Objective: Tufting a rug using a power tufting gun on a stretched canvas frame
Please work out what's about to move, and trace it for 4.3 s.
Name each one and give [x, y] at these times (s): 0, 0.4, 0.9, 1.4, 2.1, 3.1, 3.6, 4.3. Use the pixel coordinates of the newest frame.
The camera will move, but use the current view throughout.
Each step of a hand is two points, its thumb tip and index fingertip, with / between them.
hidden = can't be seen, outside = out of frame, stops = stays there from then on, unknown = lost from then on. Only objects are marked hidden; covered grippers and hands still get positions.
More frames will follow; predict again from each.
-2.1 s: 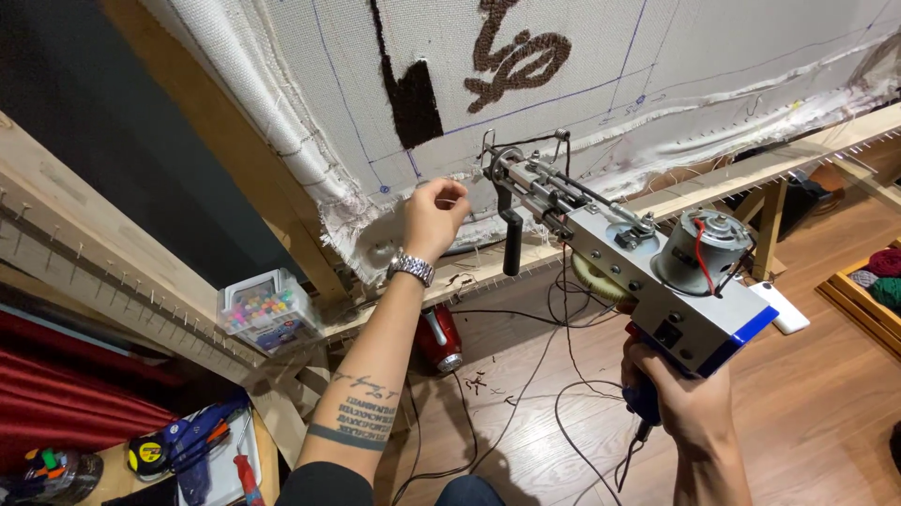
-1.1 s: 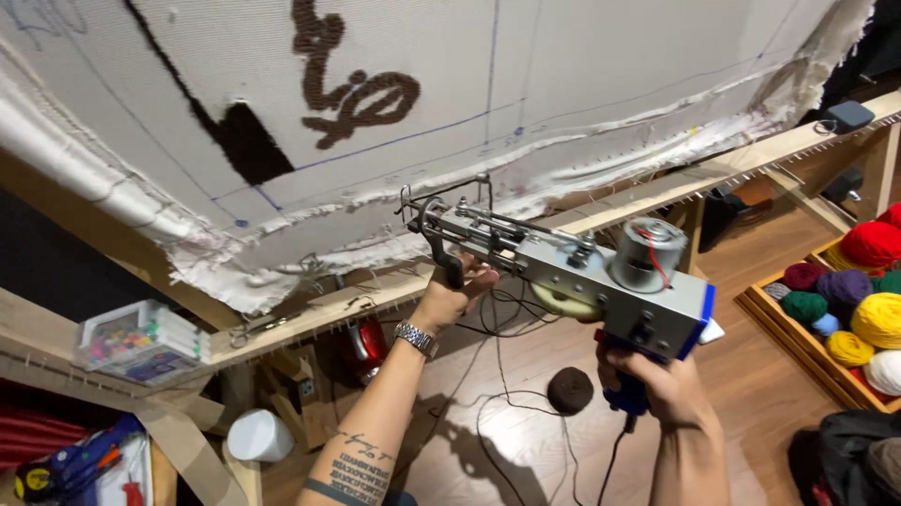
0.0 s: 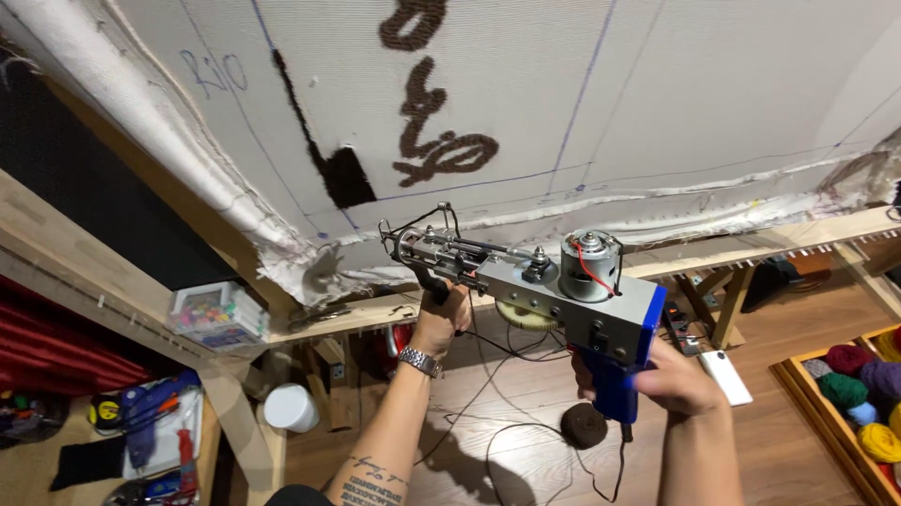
silver and blue tufting gun: [552, 295] [485, 295] [441, 293] [492, 306] [497, 290] [543, 295] [553, 293] [573, 309]
dark brown yarn strand: [479, 344] [445, 330] [553, 457] [608, 258] [674, 194] [417, 370] stops
left hand: [466, 284]/[455, 302] [402, 292]/[391, 306] [348, 283]/[346, 313] [390, 306]/[392, 303] [400, 298]/[399, 291] [433, 292]/[435, 288] [450, 288]/[456, 292] [467, 304]/[469, 304]
right hand: [627, 388]/[581, 326] [432, 333]/[410, 345] [581, 432]/[586, 445] [625, 254]/[622, 255] [758, 71]/[739, 65] [556, 354]/[554, 355] [557, 337]/[566, 348] [577, 355]/[587, 357]

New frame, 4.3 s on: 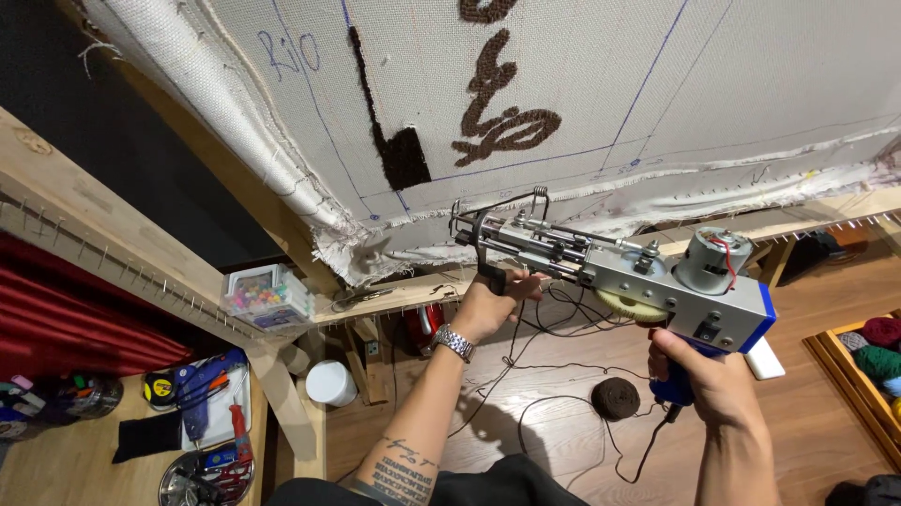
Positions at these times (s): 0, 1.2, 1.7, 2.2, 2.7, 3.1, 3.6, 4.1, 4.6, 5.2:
silver and blue tufting gun: [650, 290] [597, 290] [568, 299] [551, 303] [547, 299] [545, 299] [514, 281] [499, 285] [490, 282] [486, 282]
left hand: [535, 286]/[534, 285] [497, 269]/[507, 271] [489, 263]/[482, 258] [488, 265]/[482, 254] [492, 261]/[484, 268] [476, 269]/[466, 255] [466, 250]/[444, 242] [439, 232]/[444, 228] [436, 226]/[444, 227] [428, 215]/[438, 223]
right hand: [658, 336]/[666, 338] [607, 350]/[601, 357] [571, 378]/[572, 357] [550, 374]/[551, 343] [549, 368]/[548, 339] [543, 367]/[546, 360] [520, 352]/[526, 332] [492, 352]/[497, 336] [485, 350]/[487, 341] [478, 348]/[482, 335]

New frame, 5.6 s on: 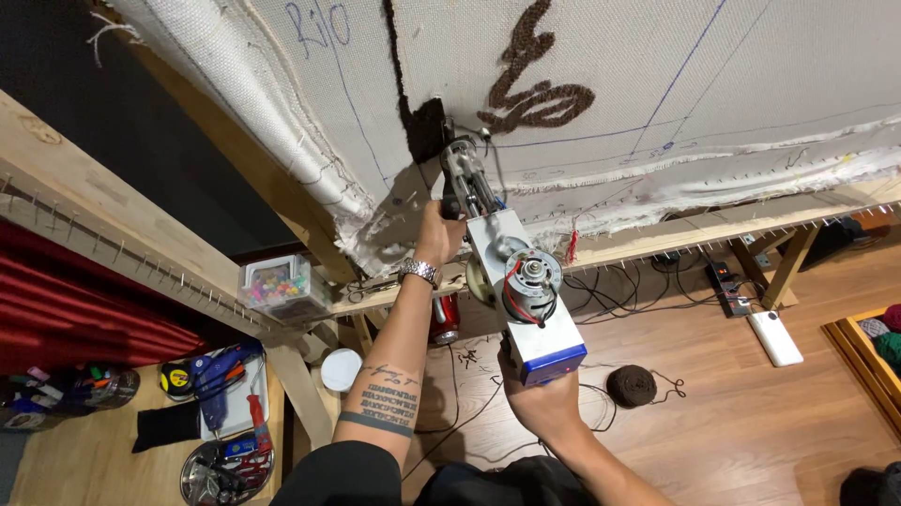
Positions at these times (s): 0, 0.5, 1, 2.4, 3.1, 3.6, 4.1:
silver and blue tufting gun: [508, 274] [507, 270] [505, 260] [498, 247] [498, 242] [553, 291] [639, 309]
left hand: [437, 199]/[449, 199] [449, 195]/[462, 192] [431, 188]/[443, 189] [473, 186]/[472, 185] [455, 177]/[452, 170] [517, 227]/[534, 205] [560, 228]/[554, 216]
right hand: [500, 352]/[507, 338] [499, 347]/[502, 338] [496, 347]/[503, 335] [474, 353]/[478, 357] [473, 352]/[481, 371] [540, 391]/[555, 368] [599, 399]/[607, 436]

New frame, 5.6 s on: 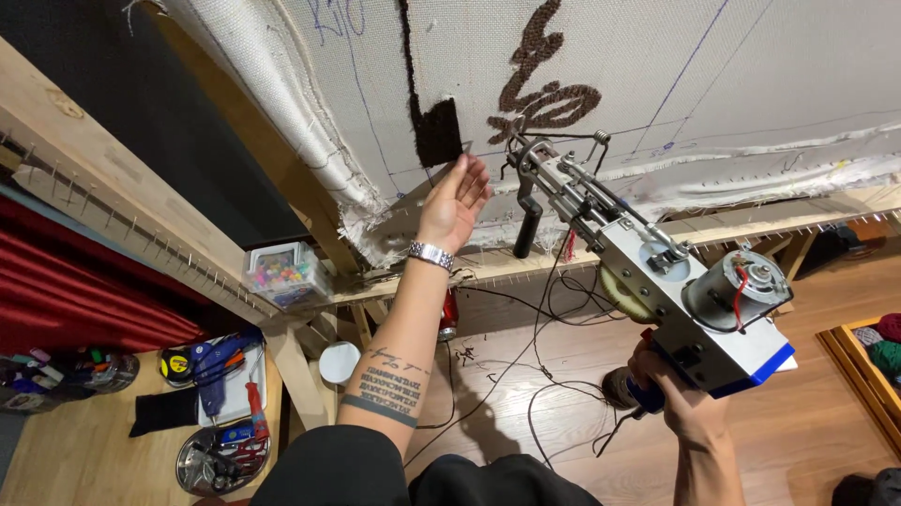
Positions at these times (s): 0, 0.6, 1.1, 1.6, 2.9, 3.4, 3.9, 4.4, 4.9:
silver and blue tufting gun: [659, 281] [634, 284] [632, 275] [630, 266] [644, 240] [669, 235] [663, 233] [624, 235] [592, 227]
left hand: [464, 163]/[475, 161] [528, 252]/[527, 241] [534, 238]/[530, 244] [525, 232]/[523, 232] [538, 231]/[542, 225] [551, 229]/[546, 236] [546, 214]/[558, 218] [529, 224]/[529, 241] [506, 210]/[505, 196]
right hand: [642, 357]/[646, 337] [623, 360]/[627, 341] [627, 361]/[634, 337] [627, 344]/[627, 320] [640, 335]/[634, 311] [665, 332]/[642, 293] [662, 328]/[640, 292] [624, 331]/[620, 313] [576, 340]/[590, 339]

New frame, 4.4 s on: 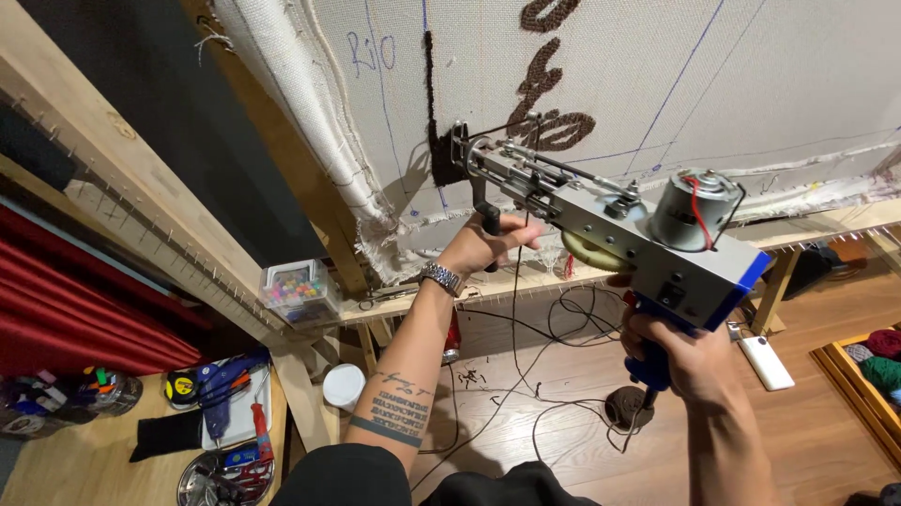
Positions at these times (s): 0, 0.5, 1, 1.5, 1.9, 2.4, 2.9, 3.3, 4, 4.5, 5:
silver and blue tufting gun: [628, 236] [600, 229] [571, 221] [511, 241] [535, 273] [527, 264] [510, 242] [498, 235] [502, 230] [514, 262] [525, 290]
left hand: [542, 230]/[542, 246] [522, 217]/[519, 207] [507, 207]/[505, 198] [438, 185]/[458, 201] [471, 223]/[471, 220] [471, 215]/[468, 216] [466, 199]/[463, 201] [427, 178]/[440, 183] [451, 183]/[447, 182] [431, 192]/[445, 190] [457, 218]/[461, 211]
right hand: [633, 318]/[628, 305] [591, 326]/[603, 325] [567, 312]/[570, 312] [499, 331]/[502, 315] [516, 361]/[523, 329] [511, 359]/[516, 316] [493, 334]/[492, 344] [477, 326]/[479, 300] [471, 314]/[474, 284] [479, 347]/[499, 338] [497, 380]/[512, 356]

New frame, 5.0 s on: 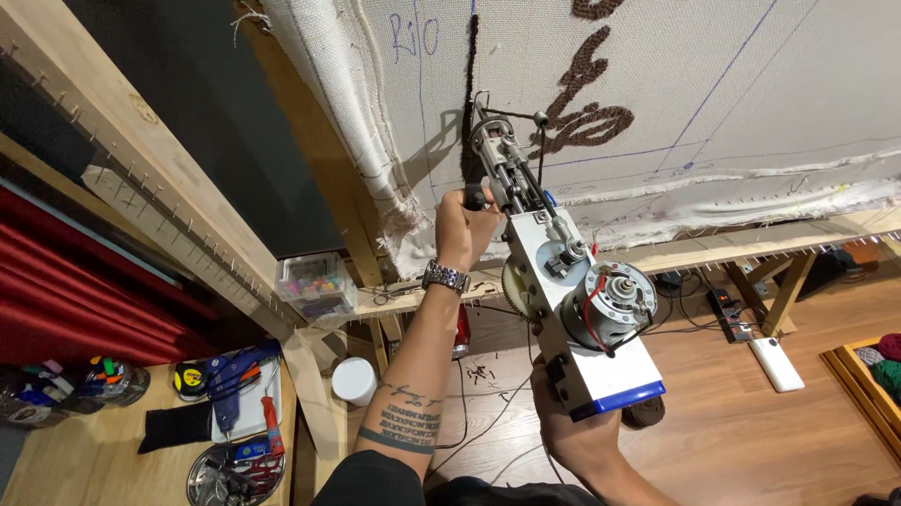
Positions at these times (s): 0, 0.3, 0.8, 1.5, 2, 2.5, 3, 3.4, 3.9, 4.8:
silver and blue tufting gun: [563, 288] [558, 278] [561, 238] [563, 221] [571, 228] [574, 212] [574, 208] [572, 203] [576, 189] [589, 172]
left hand: [490, 211]/[496, 204] [466, 194]/[480, 198] [488, 181]/[480, 191] [486, 165]/[477, 175] [489, 164]/[483, 171] [492, 156]/[485, 165] [476, 150]/[482, 153] [489, 145]/[484, 149] [489, 136]/[480, 148] [495, 123]/[491, 144]
right hand: [534, 381]/[549, 356] [530, 375]/[547, 343] [530, 337]/[542, 306] [535, 314]/[539, 292] [539, 323]/[541, 308] [541, 301]/[544, 275] [547, 306]/[553, 269] [547, 308]/[556, 277] [548, 289]/[554, 270] [556, 284]/[548, 263]

